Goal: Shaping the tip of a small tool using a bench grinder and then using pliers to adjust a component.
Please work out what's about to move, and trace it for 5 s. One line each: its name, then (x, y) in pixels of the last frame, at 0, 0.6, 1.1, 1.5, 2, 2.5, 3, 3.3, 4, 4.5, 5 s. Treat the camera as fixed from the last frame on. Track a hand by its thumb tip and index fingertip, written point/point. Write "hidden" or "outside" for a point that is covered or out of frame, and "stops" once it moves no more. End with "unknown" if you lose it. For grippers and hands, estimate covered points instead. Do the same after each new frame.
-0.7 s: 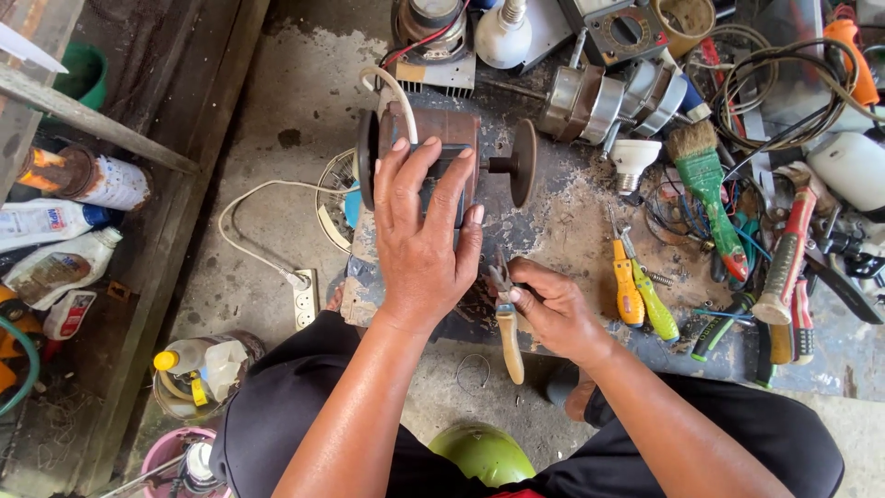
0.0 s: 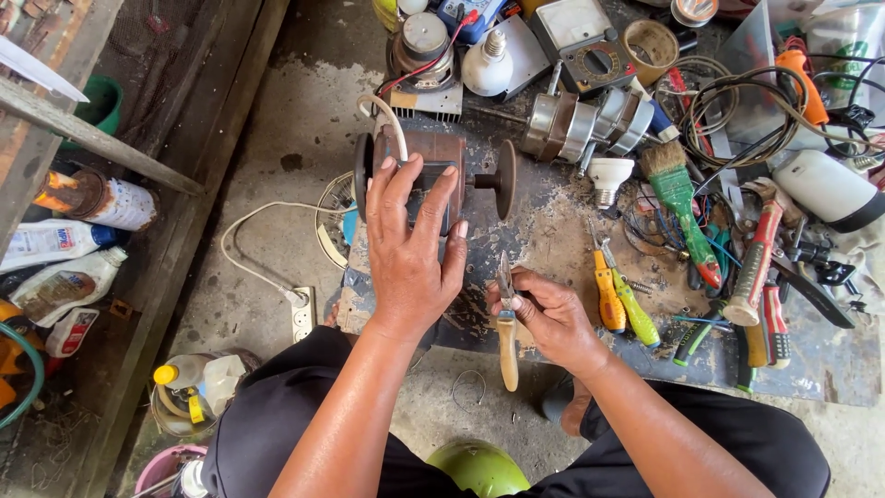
small pliers with tan and blue handles: (506, 315) (499, 262) (493, 257) (493, 247) (490, 251) (492, 246) (491, 250) (492, 249) (493, 252) (496, 264) (495, 264)
right hand: (511, 301)/(498, 301) (509, 258)/(501, 252) (508, 248)/(499, 239) (508, 238)/(500, 230) (504, 245)/(505, 227) (507, 243)/(504, 224) (504, 247)/(502, 231) (506, 246)/(503, 232) (504, 249)/(501, 234) (506, 256)/(501, 246) (509, 254)/(503, 243)

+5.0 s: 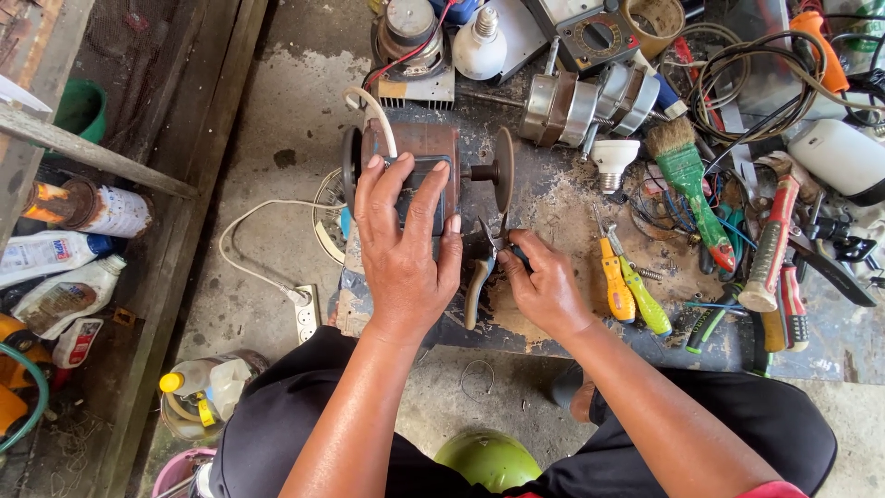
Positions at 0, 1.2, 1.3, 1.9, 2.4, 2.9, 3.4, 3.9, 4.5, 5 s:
small pliers with tan and blue handles: (492, 259) (486, 245) (486, 246) (490, 259) (490, 257) (490, 253) (491, 249) (505, 336) (537, 385) (521, 362)
left hand: (448, 213)/(447, 167) (451, 215)/(449, 169) (452, 214)/(449, 168) (452, 211)/(451, 166) (452, 211)/(451, 165) (452, 212)/(451, 167) (451, 213)/(449, 167) (454, 231)/(460, 189) (541, 381)/(544, 337) (517, 349)/(502, 342)
right hand: (507, 248)/(500, 236) (498, 242)/(499, 232) (499, 243)/(501, 232) (502, 253)/(500, 240) (505, 249)/(503, 234) (510, 247)/(503, 234) (505, 244)/(502, 236) (518, 318)/(499, 312) (544, 357)/(517, 344) (492, 385)/(489, 330)

